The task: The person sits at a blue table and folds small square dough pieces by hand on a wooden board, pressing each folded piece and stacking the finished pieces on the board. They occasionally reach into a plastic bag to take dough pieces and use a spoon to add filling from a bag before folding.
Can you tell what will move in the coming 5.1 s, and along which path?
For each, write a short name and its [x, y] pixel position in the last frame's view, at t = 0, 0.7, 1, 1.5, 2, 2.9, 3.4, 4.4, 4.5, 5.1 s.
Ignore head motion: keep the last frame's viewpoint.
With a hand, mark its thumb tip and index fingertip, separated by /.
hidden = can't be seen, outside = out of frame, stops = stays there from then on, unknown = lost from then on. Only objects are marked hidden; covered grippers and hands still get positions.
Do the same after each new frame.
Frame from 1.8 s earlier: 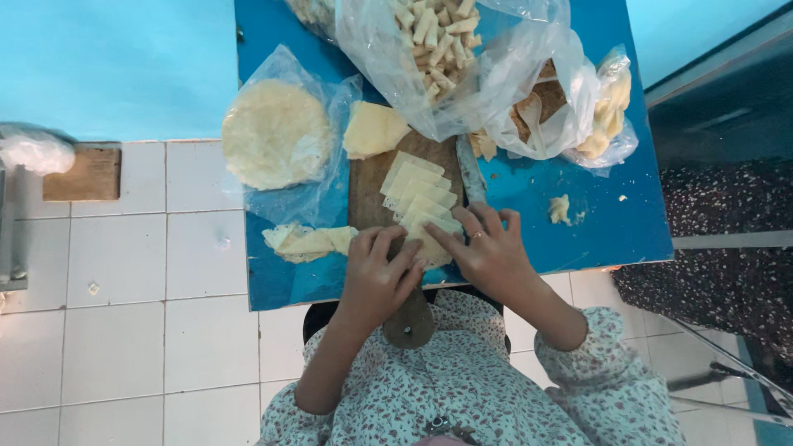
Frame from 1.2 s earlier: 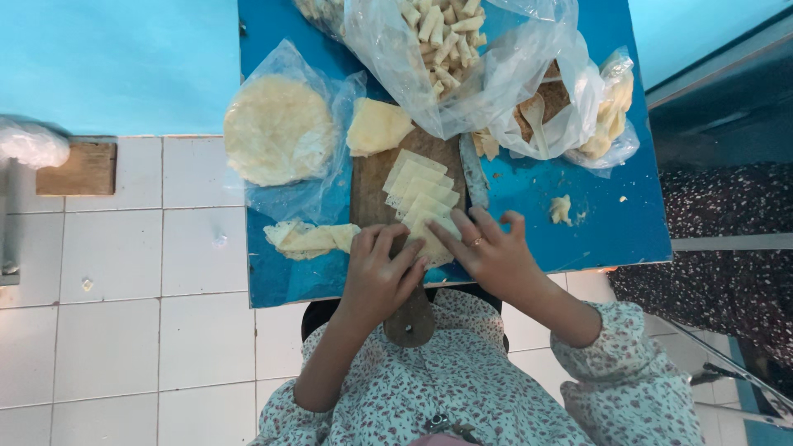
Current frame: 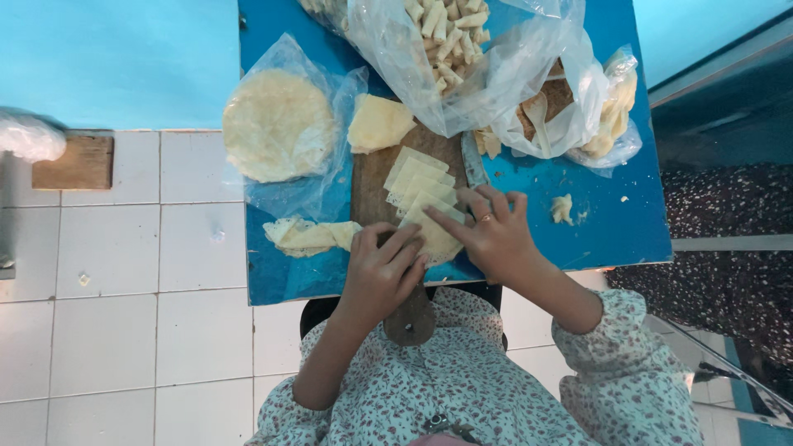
left hand: [423, 260]/[420, 240] [426, 260]/[422, 242] [428, 261]/[424, 242] [432, 259]/[426, 241] [433, 259]/[426, 239] [432, 227]/[423, 204] [433, 227]/[423, 203] [427, 227]/[417, 208] stops
right hand: [466, 221]/[429, 206] [469, 246]/[431, 215] [469, 212]/[434, 190] [470, 205]/[442, 178] [478, 202]/[440, 179] [461, 203]/[429, 180] [462, 193]/[429, 157] [624, 235]/[608, 192] [626, 243]/[611, 204] [604, 217]/[590, 192]

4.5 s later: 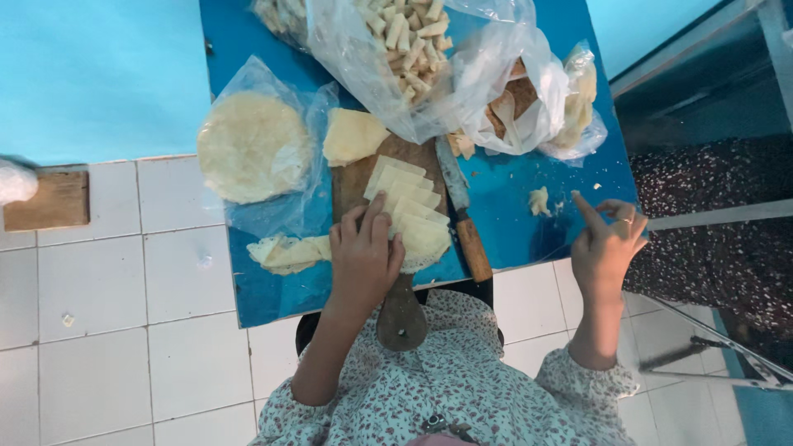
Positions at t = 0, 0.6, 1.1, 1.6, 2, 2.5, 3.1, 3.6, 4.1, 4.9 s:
white plastic spoon: [507, 118] [507, 118] [507, 118] [507, 118] [507, 118] [507, 118] [509, 116] [519, 114] [498, 170] [437, 248]
left hand: [397, 238]/[387, 221] [398, 237]/[387, 223] [404, 236]/[393, 219] [405, 236]/[395, 219] [400, 239]/[390, 222] [388, 236]/[379, 222] [392, 236]/[384, 222] [388, 238]/[376, 222] [397, 265]/[378, 257] [399, 268]/[379, 264]
right hand: [591, 232]/[573, 196] [567, 210]/[551, 188] [424, 174]/[388, 145] [447, 164]/[415, 135] [583, 211]/[573, 174] [581, 212]/[570, 196] [522, 127]/[535, 110] [529, 119]/[543, 105] [535, 166]/[562, 152] [477, 260]/[490, 267]

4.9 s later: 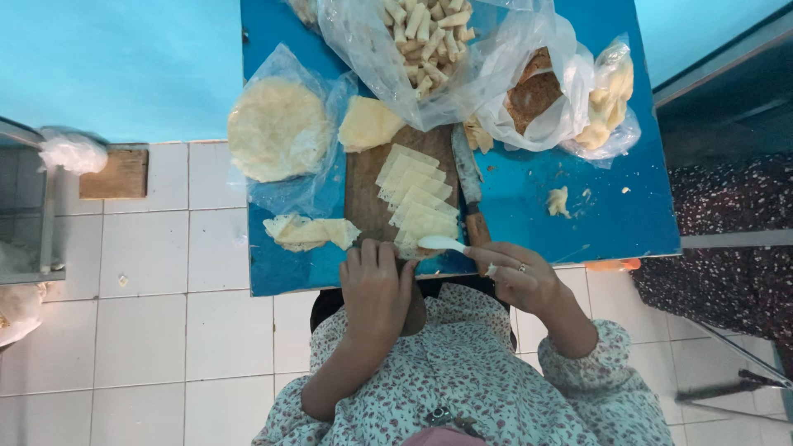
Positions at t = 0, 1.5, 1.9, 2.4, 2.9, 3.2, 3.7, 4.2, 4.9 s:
white plastic spoon: [451, 245] [538, 117] stops
left hand: [413, 264]/[394, 258] [427, 260]/[429, 248] [429, 261]/[426, 243] [425, 264]/[428, 249] [423, 261]/[428, 247] [420, 251]/[420, 243] [427, 257]/[422, 245] [413, 250]/[422, 235] [420, 244]/[416, 237]
right hand: [493, 262]/[504, 270] [446, 248]/[464, 220] [440, 253]/[460, 242] [451, 268]/[449, 242] [444, 249]/[445, 222] [442, 245]/[439, 210] [444, 250]/[440, 221] [441, 239]/[431, 211] [437, 237]/[440, 222]

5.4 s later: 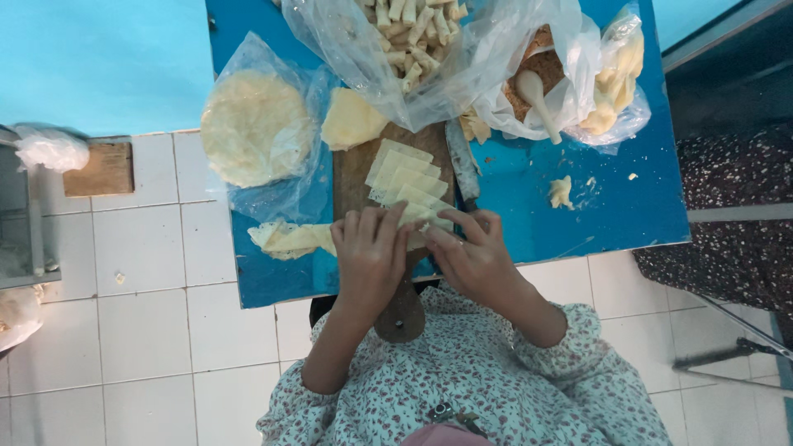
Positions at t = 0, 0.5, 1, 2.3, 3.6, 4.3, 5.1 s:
white plastic spoon: [537, 102] [537, 102] [537, 102] [538, 91] [453, 216] [522, 152] [535, 94]
thin pale dough wrapper: [418, 230] [413, 210] [446, 182] hidden hidden hidden hidden
thin pale dough wrapper: [419, 213] [419, 213] [419, 213] [419, 213] [419, 213] [419, 213] [429, 233]
left hand: [407, 227]/[402, 204] [410, 235]/[397, 198] [418, 234]/[398, 196] [414, 253]/[405, 233] [403, 247]/[385, 234] [405, 246]/[396, 236] [418, 242]/[417, 227]
right hand: [434, 246]/[430, 231] [425, 217]/[421, 198] [457, 194]/[465, 139] [545, 109]/[553, 75] [495, 205]/[517, 176] [558, 169]/[601, 165] [447, 230]/[455, 196]

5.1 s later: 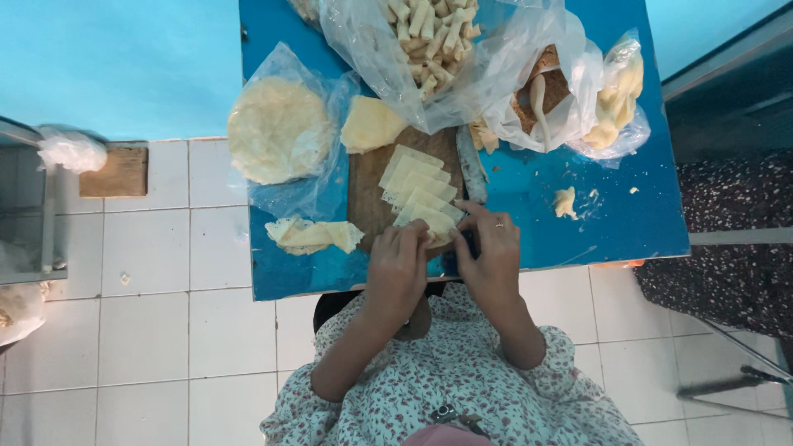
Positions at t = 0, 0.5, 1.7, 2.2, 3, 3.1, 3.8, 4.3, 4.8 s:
left hand: [425, 246]/[424, 231] [426, 247]/[422, 225] [421, 246]/[427, 234] [421, 241]/[425, 230] [413, 238]/[420, 220] [413, 237]/[420, 222] [417, 239]/[410, 215] [417, 235]/[417, 219] [415, 250]/[419, 232]
right hand: [453, 235]/[461, 203] [441, 238]/[462, 222] [445, 234]/[441, 206] [440, 239]/[438, 205] [437, 226]/[430, 210] [442, 222]/[439, 211] [442, 244]/[440, 226] [451, 240]/[444, 219] [452, 239]/[441, 215]

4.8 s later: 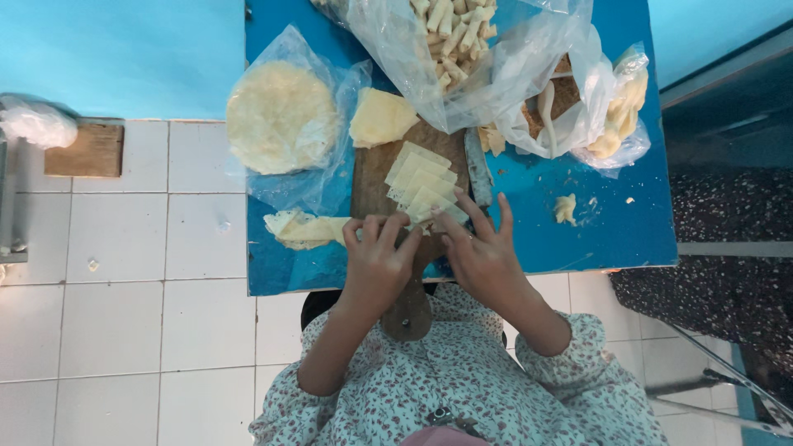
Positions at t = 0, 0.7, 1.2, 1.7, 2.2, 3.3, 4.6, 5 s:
white plastic spoon: [546, 115] [546, 115] [546, 115] [546, 115] [545, 113] [566, 119] [449, 219] [569, 126]
thin pale dough wrapper: [425, 227] [431, 198] [453, 202] hidden hidden hidden hidden hidden
thin pale dough wrapper: [430, 206] [430, 206] [430, 206] [430, 206] [430, 206] [430, 206] [430, 206] [445, 214]
left hand: [410, 248]/[416, 230] [416, 245]/[417, 231] [421, 242]/[419, 230] [420, 241]/[417, 228] [422, 238]/[418, 226] [415, 239]/[411, 221] [406, 224]/[403, 216] [415, 226]/[411, 218]
right hand: [448, 239]/[439, 215] [439, 207]/[434, 194] [459, 206]/[468, 147] [549, 96]/[595, 53] [544, 133]/[563, 105] [589, 111]/[615, 78] [474, 236]/[473, 234] [584, 136]/[623, 113]

